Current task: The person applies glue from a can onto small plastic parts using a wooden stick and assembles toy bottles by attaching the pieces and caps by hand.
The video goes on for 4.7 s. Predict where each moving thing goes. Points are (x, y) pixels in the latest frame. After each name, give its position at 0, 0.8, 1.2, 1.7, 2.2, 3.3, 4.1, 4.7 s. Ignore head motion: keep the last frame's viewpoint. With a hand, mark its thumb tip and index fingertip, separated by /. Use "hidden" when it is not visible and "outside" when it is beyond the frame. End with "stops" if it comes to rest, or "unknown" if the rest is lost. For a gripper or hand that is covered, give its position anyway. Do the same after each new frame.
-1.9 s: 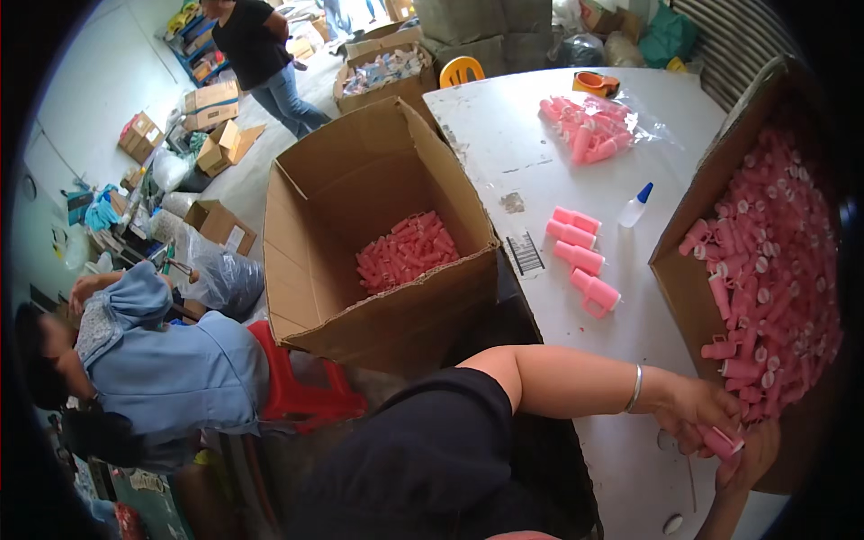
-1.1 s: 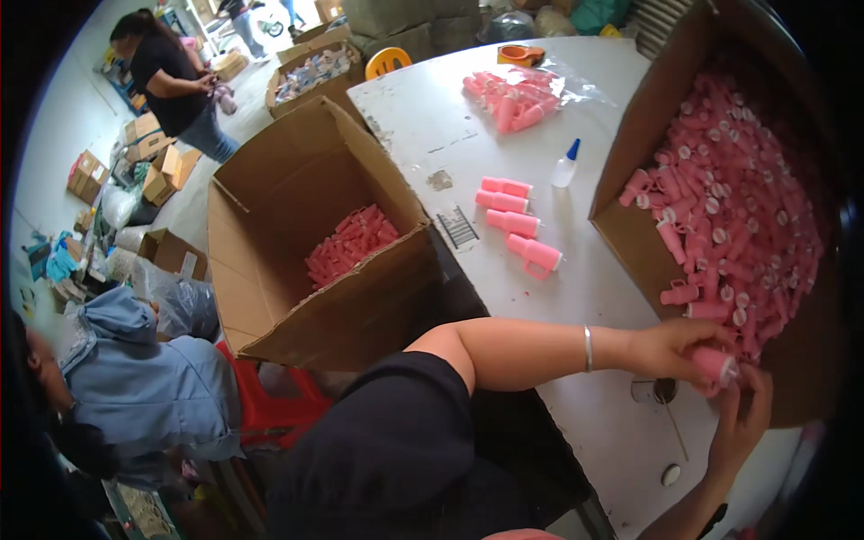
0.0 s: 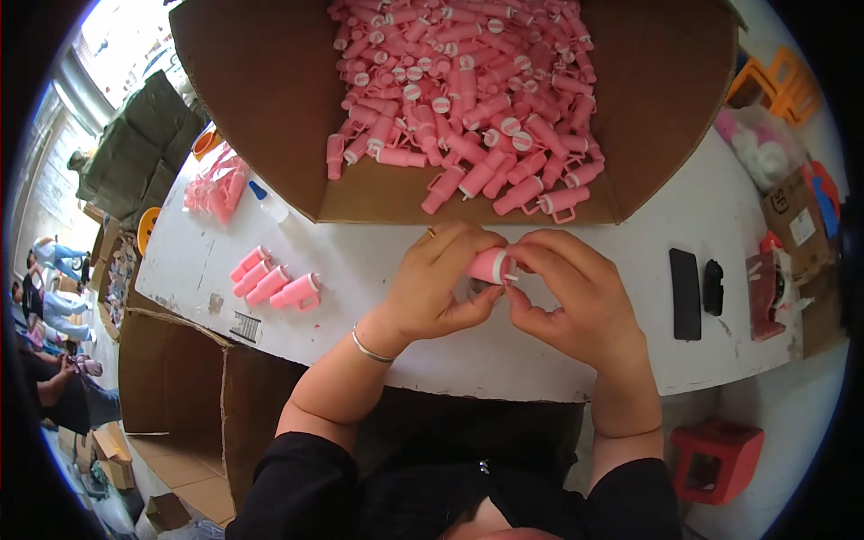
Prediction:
pink toy bottle with white lid: (487, 266) (491, 280) (493, 281) (488, 277) (437, 258) (417, 224) (422, 222) (413, 222)
small flat pink plastic piece: (506, 267) (512, 284) (514, 285) (515, 283) (522, 249) (478, 235) (475, 233) (463, 226)
thin wooden stick: (525, 306) (525, 306) (525, 306) (525, 306) (525, 306) (529, 307) (546, 262) (558, 265)
left hand: (494, 290)/(499, 242) (490, 301)/(500, 264) (493, 302)/(502, 266) (490, 297)/(494, 262) (486, 276)/(461, 246) (462, 245)/(443, 216) (457, 240)/(444, 216) (452, 225)/(430, 218)
right hand: (520, 286)/(521, 256) (516, 302)/(529, 267) (517, 306)/(528, 271) (527, 298)/(531, 275) (532, 257)/(523, 238) (550, 302)/(524, 292) (543, 255)/(529, 264) (571, 250)/(554, 259)

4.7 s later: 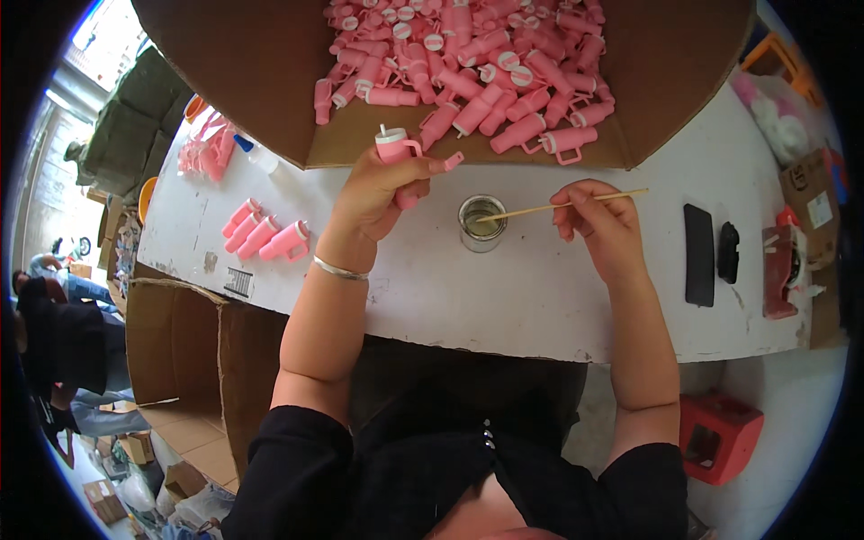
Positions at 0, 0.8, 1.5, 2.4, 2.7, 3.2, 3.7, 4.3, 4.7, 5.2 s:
pink toy bottle with white lid: (398, 158) (414, 244) (417, 243) (412, 242) stops
small flat pink plastic piece: (454, 161) (462, 226) (464, 220) (460, 218) (460, 217) stops
thin wooden stick: (560, 205) (546, 272) (534, 297) (524, 293) (519, 293) (519, 290) (518, 285) stops
left hand: (441, 160)/(416, 153) (452, 230)/(428, 232) (448, 228)/(427, 227) (441, 228)/(421, 227) (438, 228)/(422, 223) (433, 228)/(419, 222) stops
right hand: (576, 191)/(557, 200) (533, 279)/(540, 268) (523, 308)/(527, 292) (517, 305)/(519, 291) (515, 307)/(517, 291) (515, 305)/(515, 289) (516, 301)/(514, 287) (526, 291)/(518, 282) stops

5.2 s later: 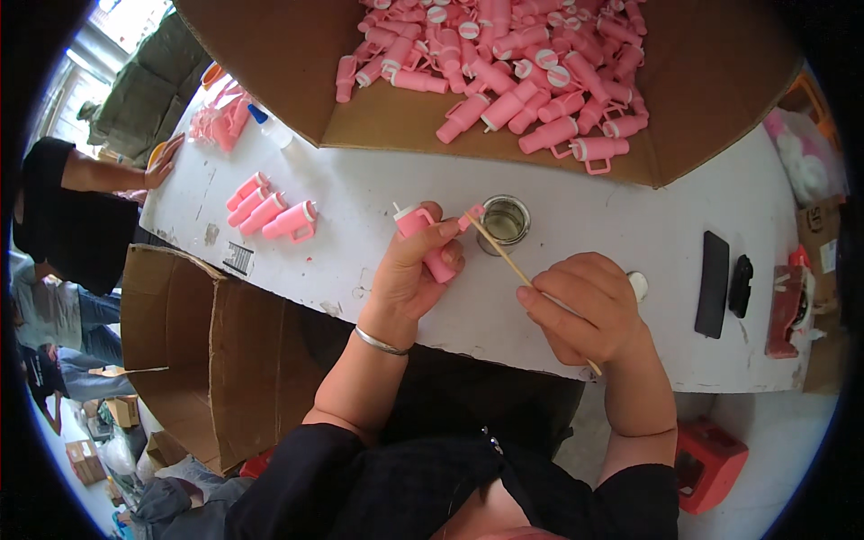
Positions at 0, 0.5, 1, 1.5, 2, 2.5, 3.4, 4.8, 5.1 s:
pink toy bottle with white lid: (423, 239) (420, 239) (411, 234) (459, 267) (495, 297) (491, 323) (493, 360) (499, 370) (499, 361)
small flat pink plastic piece: (471, 216) (468, 213) (468, 217) (528, 263) (560, 298) (558, 333) (563, 374) (543, 382) (530, 371)
thin wooden stick: (536, 294) (543, 281) (557, 259) stops
left hand: (446, 226)/(434, 215) (447, 226)/(427, 219) (447, 233)/(423, 225) (501, 274)/(475, 264) (529, 308)/(509, 295) (531, 341)/(512, 314) (504, 385)/(501, 346) (516, 389)/(522, 359) (505, 392)/(516, 344)
right hand: (543, 302)/(534, 292) (546, 294)/(539, 282) (541, 269)/(544, 245) (548, 301)/(581, 283) (538, 320)/(579, 275) (535, 352)/(566, 308) (564, 391)/(576, 356) (563, 407)/(564, 377) (547, 420)/(552, 355)

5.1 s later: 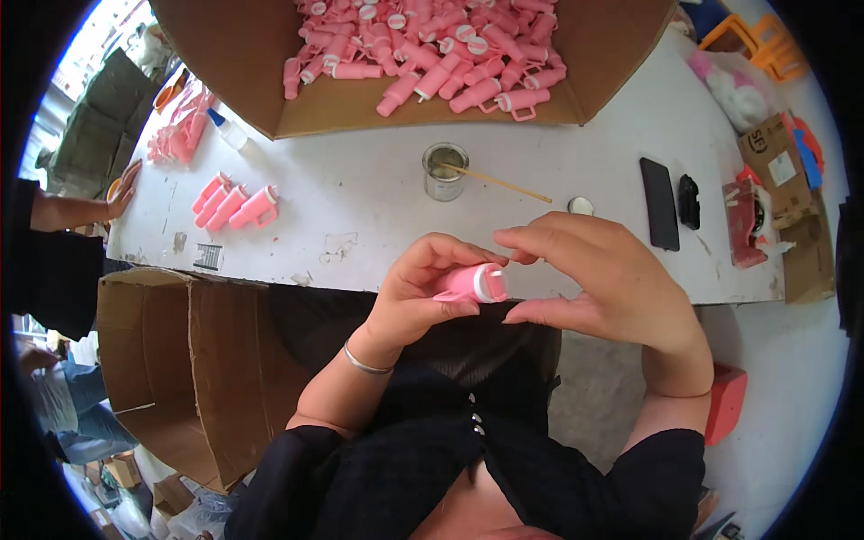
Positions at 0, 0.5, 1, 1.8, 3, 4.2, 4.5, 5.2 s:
pink toy bottle with white lid: (466, 285) (467, 286) (465, 288) (456, 282) (249, 173) stops
small flat pink plastic piece: (495, 282) (495, 287) (488, 288) (466, 292) hidden hidden hidden hidden
thin wooden stick: (497, 182) (497, 182) (497, 182) (497, 182) (497, 182) (497, 182) (497, 182) (500, 159)
pink toy bottle with handle: (474, 94) (474, 94) (474, 94) (474, 94) (469, 71) (410, 308) (392, 232) (417, 180)
white round cap with pink strip: hidden hidden hidden hidden hidden (449, 291) (456, 234) (458, 231)
left hand: (477, 308)/(476, 258) (473, 313)/(468, 262) (466, 309)/(461, 267) (467, 290)/(466, 263) (307, 194)/(277, 160) (402, 274)/(437, 278) (380, 231)/(394, 214) (451, 193)/(423, 166)
right hand: (523, 318)/(508, 243) (509, 309)/(491, 268) (493, 320)/(482, 275) (467, 309)/(463, 271) (475, 93)/(466, 57) (455, 312)/(444, 279) (461, 253)/(458, 224) (485, 158)/(489, 160)

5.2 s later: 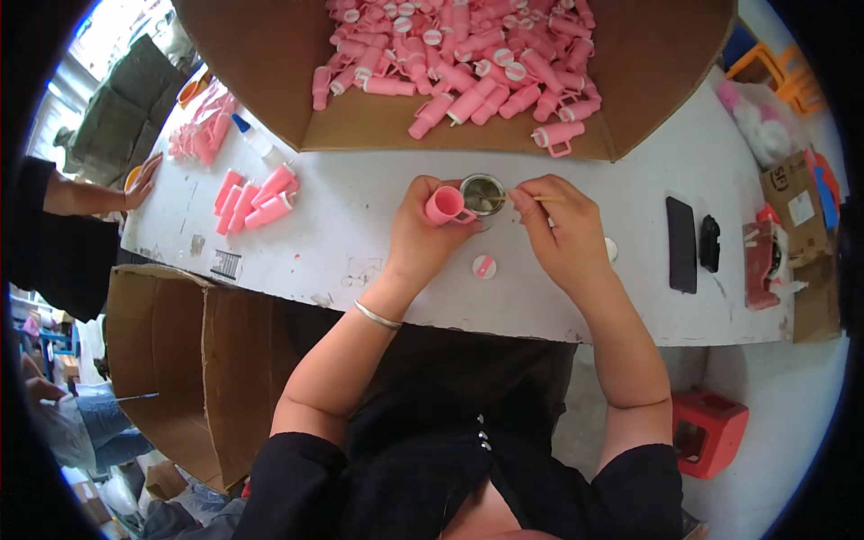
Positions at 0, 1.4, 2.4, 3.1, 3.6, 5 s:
thin wooden stick: (533, 198) (553, 224) (570, 218) (578, 214) (546, 216) (590, 236)
pink toy bottle with handle: (444, 207) (456, 224) (435, 218) (448, 201) (442, 210) (460, 216)
small metal glue can: (481, 198) (498, 216) (496, 224) stops
left hand: (479, 224)/(452, 195) (492, 243)/(463, 213) (453, 246)/(430, 205) (444, 212)/(453, 186) (436, 210)/(442, 198) (453, 225)/(460, 199)
right hand: (518, 196)/(521, 198) (541, 216)/(543, 211) (616, 210)/(593, 218) (618, 207)/(596, 211) (531, 215)/(531, 215) (623, 226)/(598, 225)

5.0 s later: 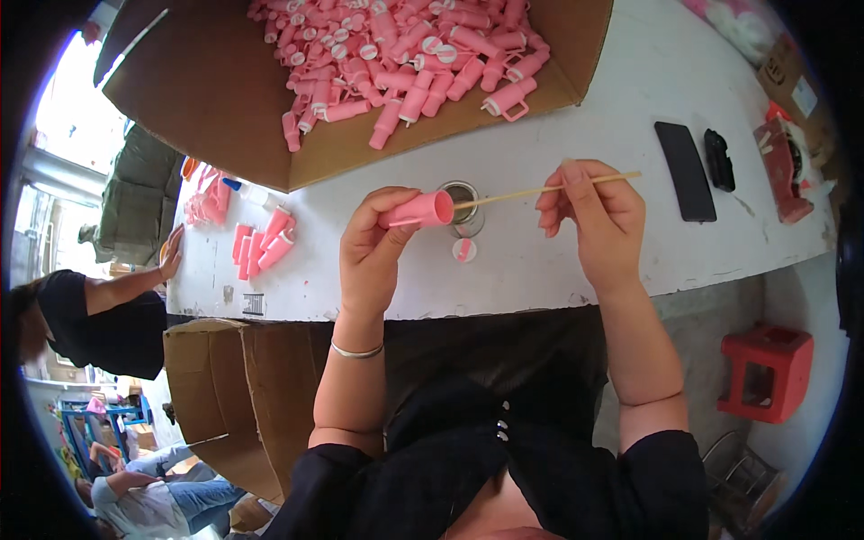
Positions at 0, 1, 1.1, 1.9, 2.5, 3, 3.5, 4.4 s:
thin wooden stick: (547, 190) (568, 233) (567, 232) (564, 264) (568, 264) (557, 253) (550, 250) (515, 197)
pink toy bottle with handle: (420, 211) (422, 232) (423, 232) (419, 239) (427, 238) (420, 240) (420, 244) (392, 235)
left hand: (414, 221)/(413, 195) (414, 247)/(409, 216) (414, 247)/(409, 217) (414, 258)/(401, 224) (417, 256)/(407, 223) (411, 255)/(403, 223) (411, 259)/(403, 229) (372, 248)/(377, 225)
right hand: (574, 168)/(550, 177) (588, 226)/(570, 235) (589, 225)/(571, 233) (601, 262)/(577, 262) (596, 266)/(579, 263) (567, 258)/(559, 258) (571, 244)/(552, 251) (501, 215)/(514, 194)

